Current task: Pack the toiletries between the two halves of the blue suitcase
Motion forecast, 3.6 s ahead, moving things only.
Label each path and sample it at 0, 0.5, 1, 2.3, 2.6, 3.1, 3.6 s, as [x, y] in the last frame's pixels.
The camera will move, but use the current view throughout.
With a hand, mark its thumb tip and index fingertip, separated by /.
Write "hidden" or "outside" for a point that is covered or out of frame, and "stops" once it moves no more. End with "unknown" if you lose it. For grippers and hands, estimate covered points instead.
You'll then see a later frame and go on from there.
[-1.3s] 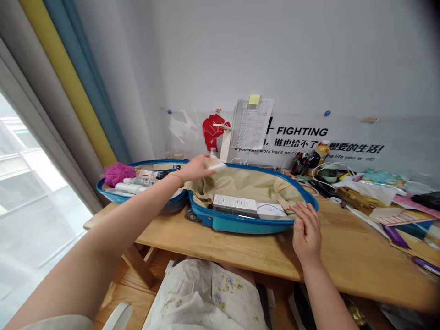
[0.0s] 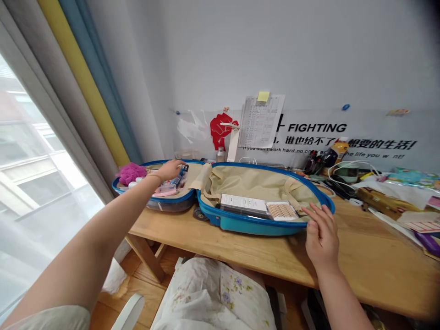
left hand: [185, 168]/[185, 164] [151, 186]/[158, 179] [157, 184]/[160, 176] [232, 194]/[232, 190] [233, 177]/[233, 174] [156, 180]/[154, 176] [146, 187]/[150, 181]

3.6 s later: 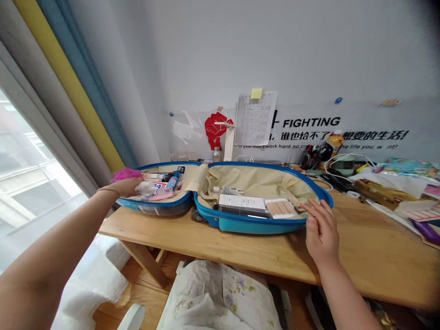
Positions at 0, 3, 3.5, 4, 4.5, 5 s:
white slim bottle: [143, 189] [225, 185] stops
small blue bottle: [173, 181] [174, 176] [264, 183] [268, 195] [268, 195] [264, 194]
left hand: [142, 192]/[146, 186] [182, 173]/[177, 169] [259, 186]/[256, 180] [263, 198]/[262, 194] [266, 193]/[265, 189] [168, 172]/[165, 167]

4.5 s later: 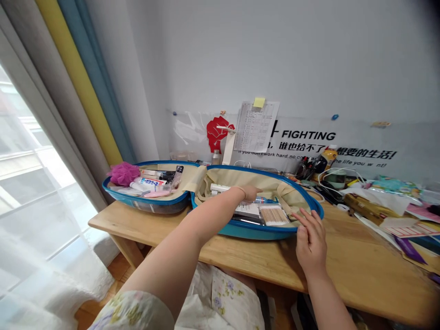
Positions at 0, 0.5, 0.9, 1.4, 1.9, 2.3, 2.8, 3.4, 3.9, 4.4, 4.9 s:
toothpaste tube: [148, 182] [148, 182] [148, 182] [148, 182] [151, 181] [170, 151] [257, 185] [264, 194] stops
left hand: [261, 199]/[261, 195] [167, 170]/[163, 165] [143, 185]/[146, 181] [146, 188]/[152, 181] [146, 186]/[149, 181] [162, 157]/[163, 153] [251, 187]/[251, 181] [256, 196]/[255, 192] [255, 193]/[255, 189] unknown

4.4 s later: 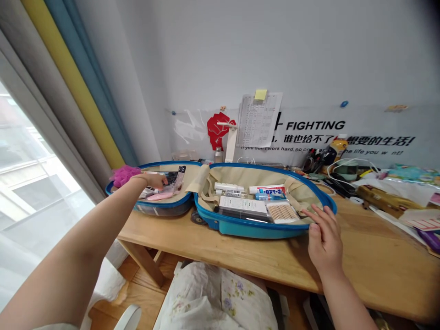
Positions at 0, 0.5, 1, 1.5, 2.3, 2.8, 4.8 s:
small clear bottle with white cap: hidden [160, 181] [218, 172] [235, 188] [232, 188] [232, 188] hidden
cream tube with white cap: hidden hidden hidden [153, 178] [153, 178] [153, 170] [229, 180]

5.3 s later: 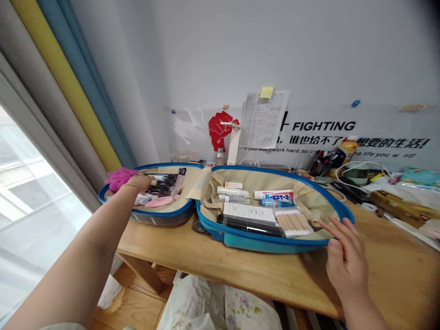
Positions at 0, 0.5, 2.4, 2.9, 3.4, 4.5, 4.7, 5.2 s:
beige cosmetic bottle: [149, 182] [231, 173] [232, 192] stops
small white tube: hidden hidden [140, 193] [228, 180] [234, 186] stops
beige tube with white cap: [158, 177] [158, 177] [158, 177] [158, 177] [158, 177] [157, 176] [179, 160] [233, 180]
left hand: [157, 184]/[154, 181] [221, 176]/[225, 168] [144, 194]/[144, 190] [215, 182]/[221, 176] [230, 190]/[228, 184] [163, 179]/[160, 175] [179, 166]/[178, 159] [231, 182]/[230, 177]

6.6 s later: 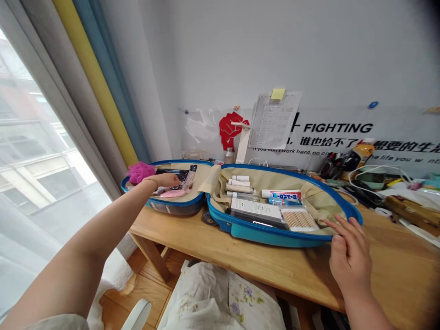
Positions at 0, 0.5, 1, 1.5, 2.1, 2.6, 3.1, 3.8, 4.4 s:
tiny clear vial: hidden hidden hidden [194, 177] [269, 194] [265, 196] [266, 195] [263, 189] [263, 199]
left hand: [180, 185]/[176, 188] [194, 186]/[181, 189] [197, 185]/[187, 191] [202, 182]/[199, 178] [268, 199]/[267, 198] [267, 200]/[265, 195] [268, 199]/[266, 197] [264, 190]/[266, 190] [264, 204]/[262, 204]

